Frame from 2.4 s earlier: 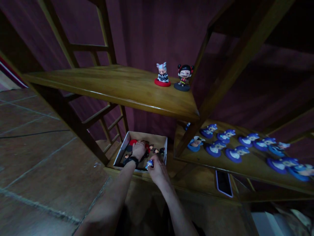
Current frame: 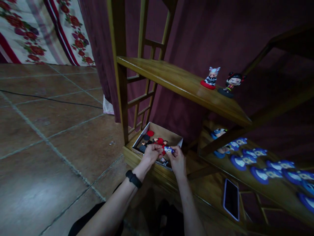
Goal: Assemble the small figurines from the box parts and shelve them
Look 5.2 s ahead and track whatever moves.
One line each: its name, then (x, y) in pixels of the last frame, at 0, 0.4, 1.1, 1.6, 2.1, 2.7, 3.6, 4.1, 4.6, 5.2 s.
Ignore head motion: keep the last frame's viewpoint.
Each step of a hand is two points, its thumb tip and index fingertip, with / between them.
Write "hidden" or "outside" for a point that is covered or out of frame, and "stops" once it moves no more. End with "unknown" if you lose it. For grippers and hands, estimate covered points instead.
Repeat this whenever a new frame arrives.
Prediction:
red round base: (163, 150) (164, 154) (165, 151) (166, 154) (164, 152) (167, 145) (164, 153) (164, 152) (164, 151) (167, 145)
left hand: (166, 149)/(165, 150) (167, 151)/(165, 152) (166, 148)/(164, 146) (168, 152)/(168, 149) (167, 150)/(165, 147) (170, 150)/(168, 146) (166, 149)/(164, 148) (165, 149)/(164, 148) (163, 148)/(163, 146) (167, 145)/(166, 141)

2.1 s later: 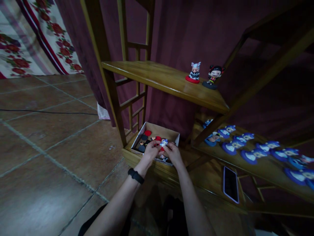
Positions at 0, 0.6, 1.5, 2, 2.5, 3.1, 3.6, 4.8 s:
red round base: (162, 149) (163, 141) (161, 149) (161, 149) (162, 148) (164, 141) (163, 146) (165, 148)

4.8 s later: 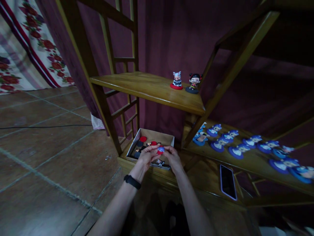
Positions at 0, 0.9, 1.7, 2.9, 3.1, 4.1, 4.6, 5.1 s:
white and purple figurine: (161, 150) (165, 184) (168, 212) (172, 201) (172, 200) (176, 204) (176, 204) (179, 205)
red round base: (160, 153) (165, 193) (173, 216) (172, 212) (172, 209) (174, 212) (174, 215) (177, 212)
left hand: (159, 150)/(159, 147) (161, 188)/(163, 183) (168, 212)/(170, 207) (170, 210)/(173, 203) (172, 213)/(174, 202) (177, 219)/(174, 205) (173, 214)/(173, 204) (174, 216)/(175, 203)
right hand: (164, 150)/(163, 150) (172, 193)/(170, 188) (173, 234)/(174, 210) (176, 217)/(175, 200) (178, 214)/(176, 200) (176, 213)/(176, 210) (176, 213)/(176, 208) (178, 213)/(180, 201)

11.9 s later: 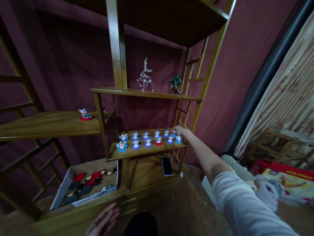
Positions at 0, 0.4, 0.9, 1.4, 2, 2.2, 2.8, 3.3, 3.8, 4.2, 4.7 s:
dark gray round base: (86, 190) (86, 190) (86, 190) (86, 190) (86, 190) (86, 190) (86, 190) (88, 190) (90, 190) (63, 194) (55, 196)
right hand: (176, 135)/(172, 133) (173, 129)/(171, 127) (146, 174)/(143, 174) (98, 202)/(95, 205) (102, 177)/(101, 178) (104, 182)/(102, 184) (102, 183)/(98, 185) (82, 195)/(84, 188) (84, 186)/(83, 185) (107, 168)/(105, 169) (98, 185)/(88, 188)

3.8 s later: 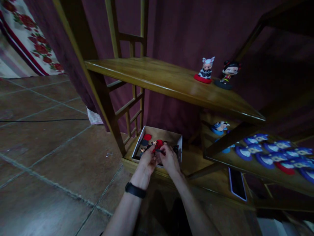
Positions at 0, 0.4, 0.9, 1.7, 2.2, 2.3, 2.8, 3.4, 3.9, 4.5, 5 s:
dark gray round base: (158, 155) (140, 146) (136, 144) (138, 144) (154, 150) (157, 150) (165, 148) (166, 149) (167, 148) (166, 150) (165, 152)
black-haired figurine: (165, 143) (165, 143) (165, 144) (166, 147) (173, 149) (172, 147) (174, 146) (174, 146) (174, 146) (173, 147) (172, 148)
left hand: (156, 148)/(156, 147) (141, 145)/(141, 140) (136, 144)/(135, 140) (138, 143)/(137, 139) (152, 149)/(153, 145) (155, 150)/(155, 146) (164, 148)/(164, 147) (165, 148)/(165, 148) (166, 150)/(166, 148) (167, 149)/(166, 150) (167, 150)/(166, 151)
right hand: (160, 153)/(159, 151) (176, 143)/(173, 142) (164, 154)/(155, 150) (168, 143)/(163, 144) (171, 150)/(172, 146) (171, 150)/(173, 145) (171, 149)/(173, 143) (170, 149)/(173, 142) (171, 149)/(173, 142) (170, 151)/(171, 143) (169, 152)/(169, 144)

